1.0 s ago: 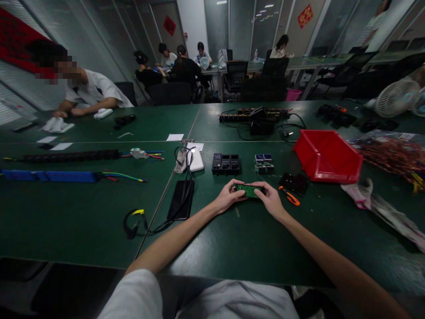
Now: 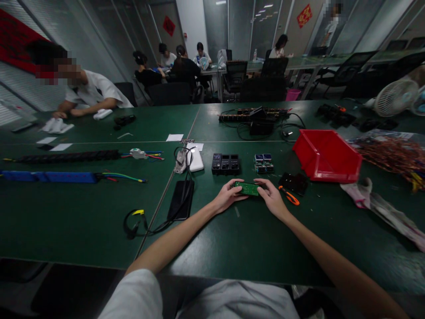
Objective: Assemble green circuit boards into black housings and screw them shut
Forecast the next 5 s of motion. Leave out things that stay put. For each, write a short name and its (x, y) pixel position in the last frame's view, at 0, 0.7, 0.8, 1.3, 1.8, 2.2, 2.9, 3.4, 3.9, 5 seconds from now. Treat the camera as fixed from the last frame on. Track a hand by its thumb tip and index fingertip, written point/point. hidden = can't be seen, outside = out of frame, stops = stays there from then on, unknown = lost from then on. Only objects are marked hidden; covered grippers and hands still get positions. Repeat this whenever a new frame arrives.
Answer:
black cover plate: (293, 182) (288, 180) (287, 181) (286, 180) (289, 179) (290, 179) (287, 173) (254, 180) (249, 183) (247, 187)
right hand: (259, 187)/(256, 180) (283, 186)/(286, 176) (282, 186)/(285, 176) (281, 185)/(285, 175) (286, 179)/(289, 175) (302, 171)/(300, 165) (300, 171)/(296, 165) (266, 186)/(265, 174) (262, 190)/(261, 178) (257, 195)/(255, 188)

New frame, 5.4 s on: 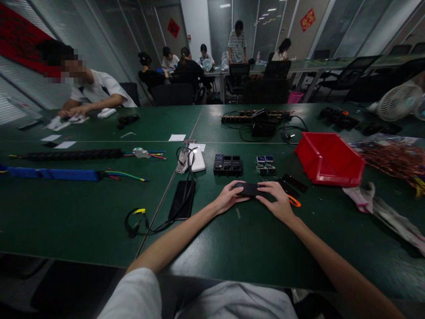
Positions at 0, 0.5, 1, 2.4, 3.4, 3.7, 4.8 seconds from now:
left hand: (243, 189)/(245, 183) (243, 188)/(245, 183) (246, 194)/(246, 183) (248, 194)/(247, 183) (250, 198)/(250, 186) stops

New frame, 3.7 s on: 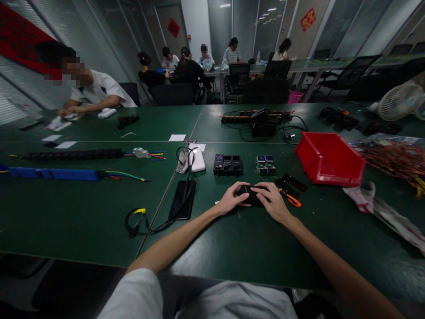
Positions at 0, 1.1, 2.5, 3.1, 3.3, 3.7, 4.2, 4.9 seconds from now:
black housing with green circuit board: (250, 197) (251, 196) (244, 195) (243, 196) (243, 196) (241, 197) stops
orange-handled screwdriver: (290, 198) (290, 198) (290, 198) (290, 198) (290, 198) (290, 198) (290, 198) (283, 192)
left hand: (249, 195)/(250, 185) (250, 198)/(249, 187) (247, 194)/(244, 178) (246, 193)/(246, 180) (246, 193)/(246, 180) (246, 193)/(243, 180) (249, 198)/(249, 185) (248, 197)/(246, 183)
right hand: (259, 195)/(251, 189) (258, 197)/(255, 189) (245, 210)/(250, 186) (245, 212)/(248, 188) (246, 212)/(248, 188) (247, 213)/(245, 191) (250, 208)/(245, 192) (277, 194)/(282, 192)

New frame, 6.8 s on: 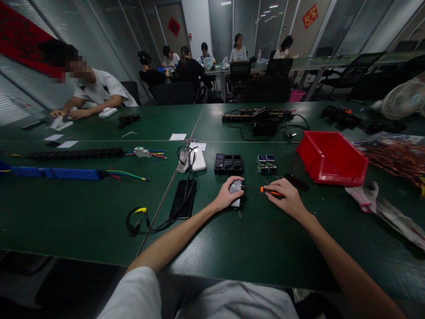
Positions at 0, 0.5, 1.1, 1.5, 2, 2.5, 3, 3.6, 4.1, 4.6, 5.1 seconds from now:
black housing with green circuit board: (236, 193) (236, 194) (237, 194) (237, 194) (237, 194) (236, 194) (237, 194) (235, 192) (229, 188) stops
orange-handled screwdriver: (270, 191) (270, 189) (270, 190) (273, 190) (274, 184) (274, 185) (274, 185) (269, 185) (261, 182) stops
left hand: (243, 192)/(243, 180) (243, 191)/(243, 180) (243, 192)/(243, 180) (243, 192)/(244, 180) (243, 191)/(243, 180) (243, 191)/(243, 180) (242, 190)/(243, 180) (240, 189)/(241, 178) (234, 185)/(234, 175) stops
right hand: (269, 194)/(265, 187) (271, 193)/(265, 187) (270, 194)/(264, 187) (269, 191)/(267, 188) (274, 187)/(276, 182) (273, 186)/(273, 181) (273, 185)/(272, 183) (271, 186)/(272, 182) (265, 179)/(263, 181) (265, 180)/(265, 176) (264, 178)/(263, 180)

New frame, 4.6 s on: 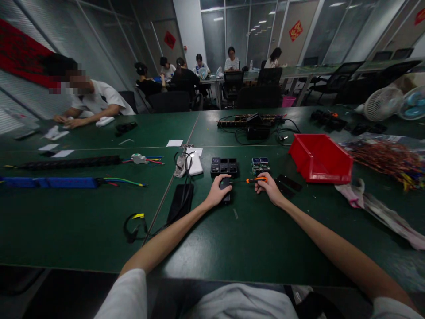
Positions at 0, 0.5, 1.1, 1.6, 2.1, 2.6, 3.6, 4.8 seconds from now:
black housing with green circuit board: (226, 190) (227, 188) (225, 189) (228, 192) (234, 186) (236, 189) (226, 185) (226, 185)
orange-handled screwdriver: (256, 180) (256, 181) (252, 179) (238, 193) (246, 178) (245, 179) (259, 186) (259, 191)
left hand: (231, 187)/(231, 177) (230, 186)/(230, 176) (229, 186)/(228, 176) (234, 192)/(230, 183) (235, 192)/(229, 174) (236, 193)/(239, 180) (231, 186)/(223, 171) (230, 185)/(223, 171)
right hand: (259, 181)/(259, 178) (258, 179)/(257, 181) (251, 185)/(250, 186) (230, 202)/(229, 190) (241, 190)/(239, 180) (247, 188)/(238, 182) (257, 191)/(255, 186) (259, 194)/(258, 190)

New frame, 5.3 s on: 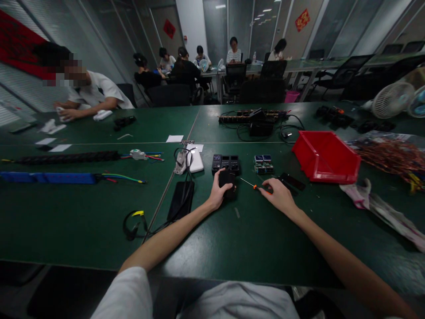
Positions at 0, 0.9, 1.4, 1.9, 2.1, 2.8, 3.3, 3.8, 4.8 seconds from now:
black cover plate: (294, 182) (294, 182) (282, 182) (277, 180) stops
black cover plate: (290, 190) (290, 190) (280, 191) (267, 189) stops
right hand: (264, 189)/(264, 186) (309, 189)/(308, 182) (289, 191)/(287, 181) (280, 192)/(278, 180) (290, 181)/(286, 175) (282, 187)/(280, 187) (280, 192)/(278, 190) (280, 191)/(282, 191) (237, 181)/(239, 180)

